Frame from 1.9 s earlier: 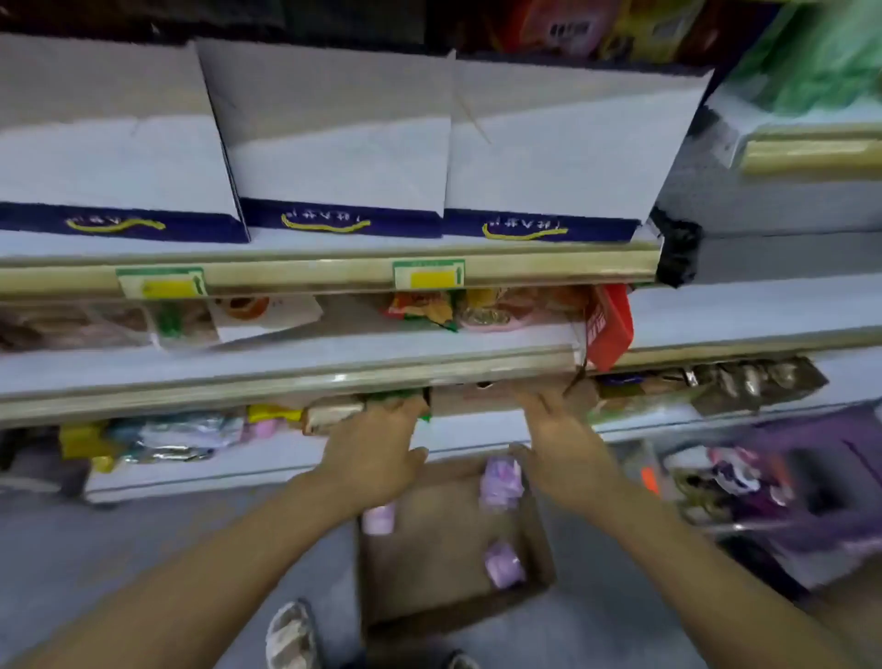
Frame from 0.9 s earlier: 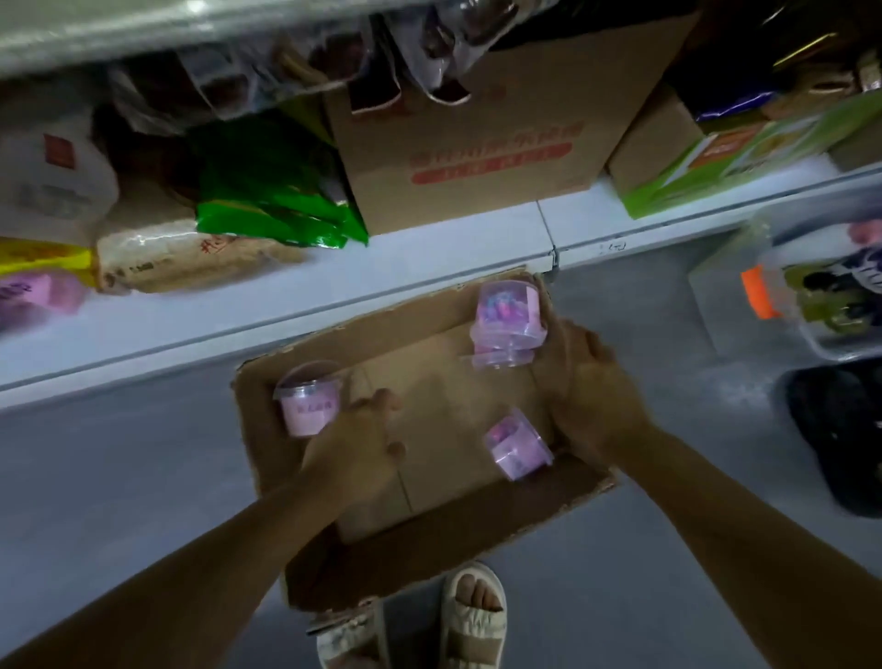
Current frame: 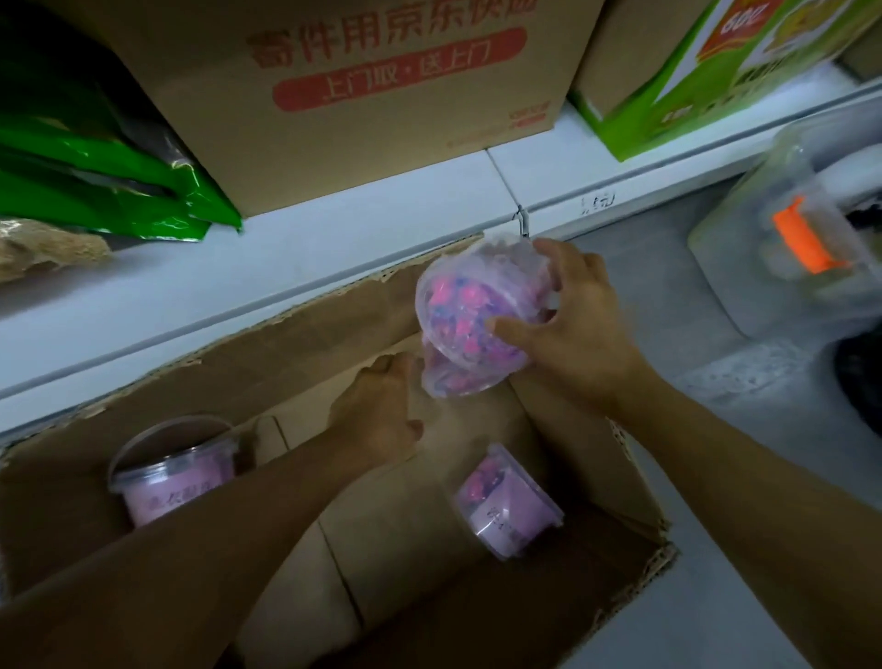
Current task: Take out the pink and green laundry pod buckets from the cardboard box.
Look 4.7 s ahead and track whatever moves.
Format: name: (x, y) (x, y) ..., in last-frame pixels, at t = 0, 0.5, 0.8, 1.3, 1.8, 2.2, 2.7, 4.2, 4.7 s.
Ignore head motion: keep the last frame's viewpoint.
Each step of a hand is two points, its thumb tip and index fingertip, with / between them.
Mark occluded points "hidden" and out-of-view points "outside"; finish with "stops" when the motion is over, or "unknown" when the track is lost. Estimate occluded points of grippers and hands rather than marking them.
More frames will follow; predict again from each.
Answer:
pink laundry pod bucket: (482, 306) (563, 263) (568, 263) hidden hidden hidden hidden hidden hidden
pink laundry pod bucket: (462, 375) (481, 354) (454, 386) (193, 443) hidden hidden hidden hidden hidden
left hand: (428, 422)/(419, 354) (475, 385)/(453, 314) (448, 384)/(429, 329) (226, 346)/(237, 355) unknown
right hand: (490, 320)/(528, 238) (586, 252)/(590, 237) (597, 250)/(599, 247) (706, 16)/(653, 79) unknown

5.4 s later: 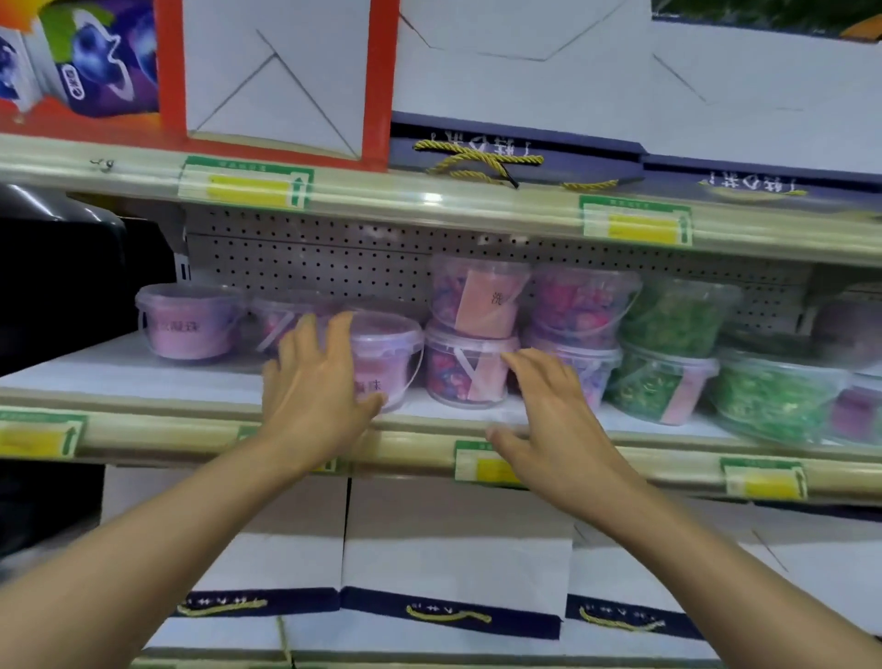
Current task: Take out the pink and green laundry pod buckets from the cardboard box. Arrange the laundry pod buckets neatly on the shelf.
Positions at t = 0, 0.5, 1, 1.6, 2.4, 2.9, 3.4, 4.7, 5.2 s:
left hand: (384, 390)/(346, 309) (625, 627)/(598, 553) outside outside outside outside outside outside outside
right hand: (484, 420)/(496, 341) (666, 652)/(643, 570) outside outside outside outside outside outside outside

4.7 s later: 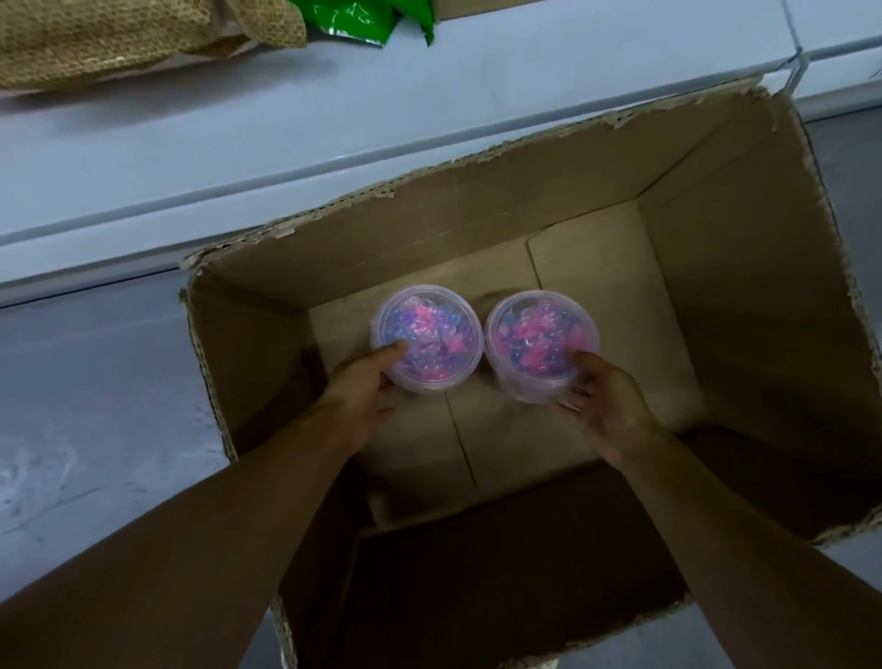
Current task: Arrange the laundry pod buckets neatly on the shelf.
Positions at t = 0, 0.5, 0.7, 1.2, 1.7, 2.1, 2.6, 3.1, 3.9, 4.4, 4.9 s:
pink laundry pod bucket: (427, 338) (417, 320) (378, 261) hidden hidden hidden hidden hidden hidden hidden hidden
pink laundry pod bucket: (540, 343) (559, 316) (619, 237) hidden hidden hidden hidden hidden hidden hidden hidden
left hand: (410, 347)/(398, 349) (400, 315)/(391, 328) (322, 245)/(315, 255) unknown
right hand: (555, 356)/(553, 352) (578, 304)/(573, 311) (671, 223)/(643, 225) unknown

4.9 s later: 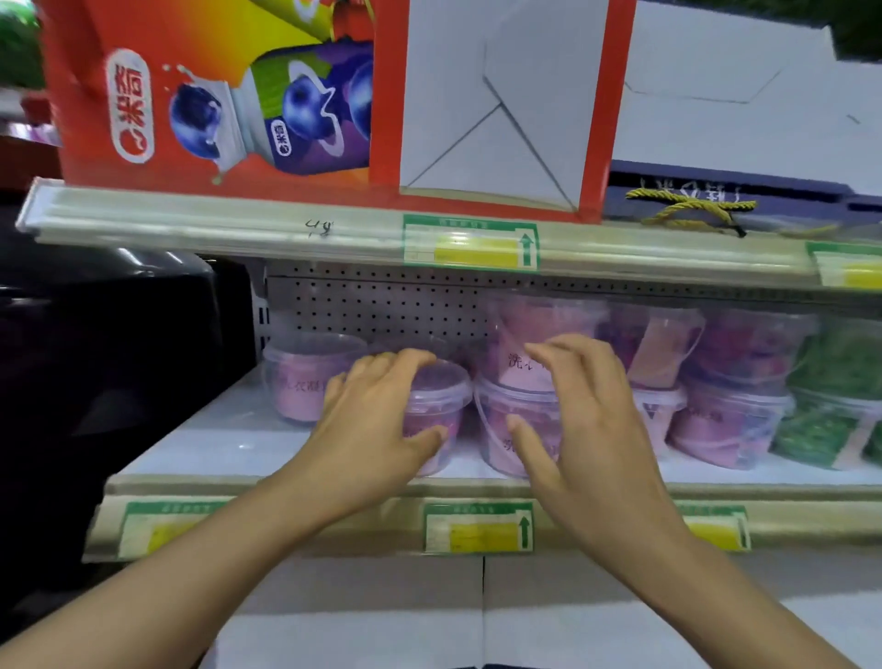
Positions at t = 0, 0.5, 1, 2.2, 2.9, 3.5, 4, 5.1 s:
pink laundry pod bucket: (433, 412) (404, 415) (390, 415) (294, 416) (294, 417) (296, 416) (295, 414) (294, 430)
pink laundry pod bucket: (411, 354) (411, 354) (411, 354) (411, 354) (405, 368) (407, 401) (406, 409) (266, 330)
left hand: (447, 418)/(442, 346) (300, 404)/(285, 338) (293, 373)/(280, 343) (236, 367)/(255, 336) (249, 402)/(247, 367) (278, 416)/(274, 358) (276, 432)/(259, 360) (245, 415)/(242, 343)
right hand: (517, 415)/(528, 351) (436, 451)/(432, 398) (421, 427)/(412, 403) (313, 417)/(304, 393) (419, 386)/(417, 351) (425, 375)/(410, 342) (421, 430)/(416, 375) (294, 361)/(305, 287)

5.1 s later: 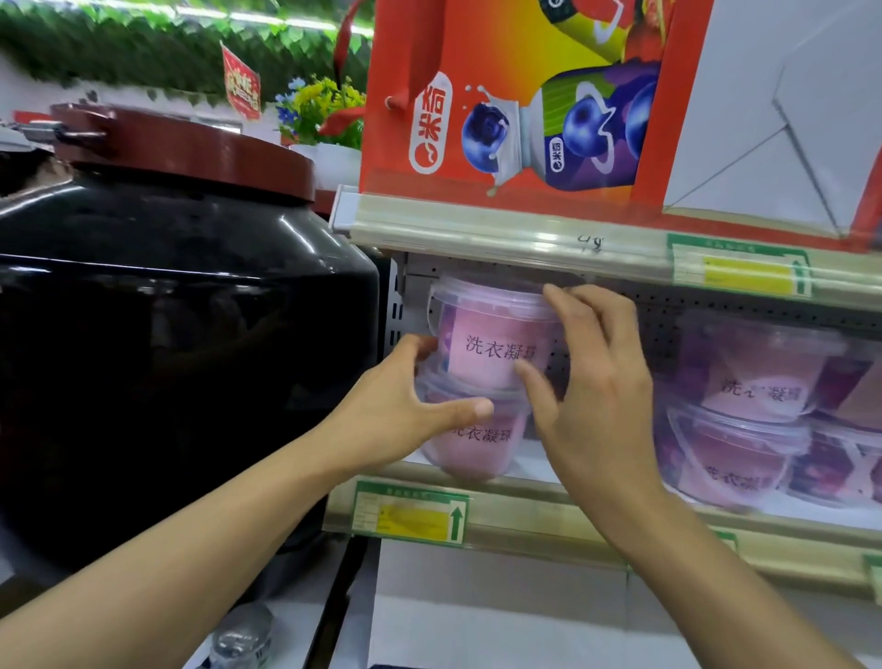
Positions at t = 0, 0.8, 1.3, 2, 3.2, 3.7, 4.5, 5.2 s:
pink laundry pod bucket: (730, 452) (730, 452) (730, 452) (730, 452) (730, 458) (726, 455) (720, 453) (619, 437)
pink laundry pod bucket: (475, 428) (472, 427) (472, 424) (428, 416) (428, 416) (428, 416) (428, 416) (456, 421)
pink laundry pod bucket: (759, 367) (759, 367) (759, 367) (759, 367) (745, 369) (744, 366) (734, 363) (632, 348)
pink laundry pod bucket: (645, 394) (645, 394) (645, 394) (645, 394) (638, 395) (618, 393) (596, 381) hidden
left hand: (499, 414)/(452, 341) (450, 363)/(442, 340) (450, 365)/(442, 339) (625, 456)/(615, 382) (634, 384)/(644, 376) (590, 393)/(601, 362) (565, 374)/(579, 341) (497, 460)/(482, 388)
right hand: (526, 365)/(553, 296) (513, 402)/(528, 349) (512, 399)/(524, 358) (747, 462)/(786, 404) (783, 466)/(794, 426) (772, 461)/(789, 423) (753, 454)/(771, 419) (638, 435)/(663, 405)

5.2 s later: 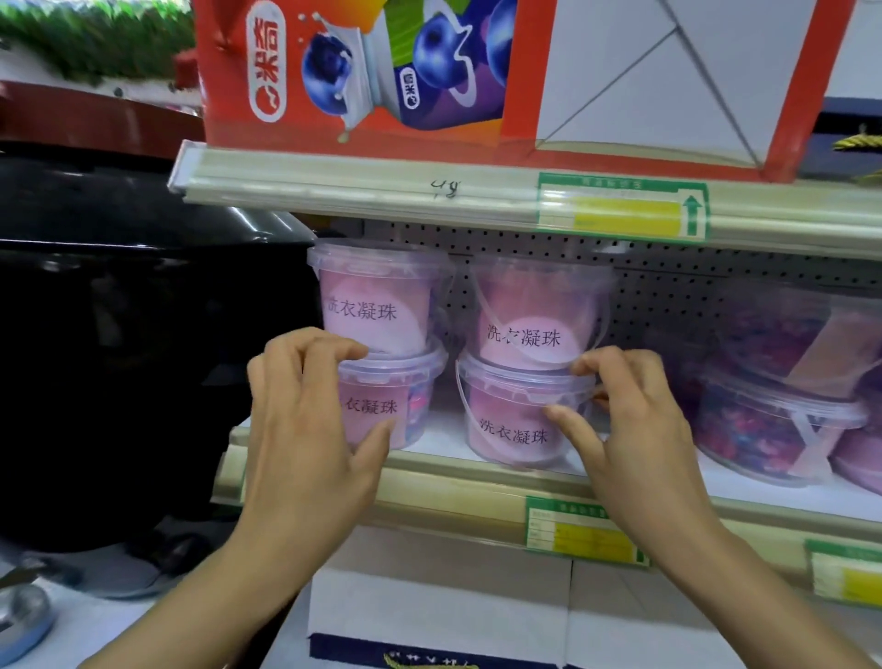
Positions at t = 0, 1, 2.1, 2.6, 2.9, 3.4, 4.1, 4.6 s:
pink laundry pod bucket: (799, 339) (799, 339) (799, 339) (799, 339) (799, 339) (799, 339) (799, 339) (861, 353)
pink laundry pod bucket: (521, 410) (512, 409) (515, 416) (517, 412) (516, 413) (492, 410) stops
pink laundry pod bucket: (384, 396) (385, 392) (355, 391) stops
pink laundry pod bucket: (772, 428) (772, 428) (772, 428) (772, 428) (772, 428) (772, 428) (772, 428) (830, 451)
left hand: (383, 434)/(359, 359) (396, 414)/(336, 322) (471, 450)/(482, 372) (461, 449)/(476, 374) (464, 464)/(475, 377) (683, 479)/(685, 389) (721, 431)/(717, 371) (670, 365)/(682, 325)
right hand: (543, 407)/(570, 375) (555, 404)/(561, 370) (503, 326)/(553, 337) (541, 392)/(574, 354) (549, 390)/(575, 358) (813, 433)/(835, 388) (840, 445)/(849, 407) outside

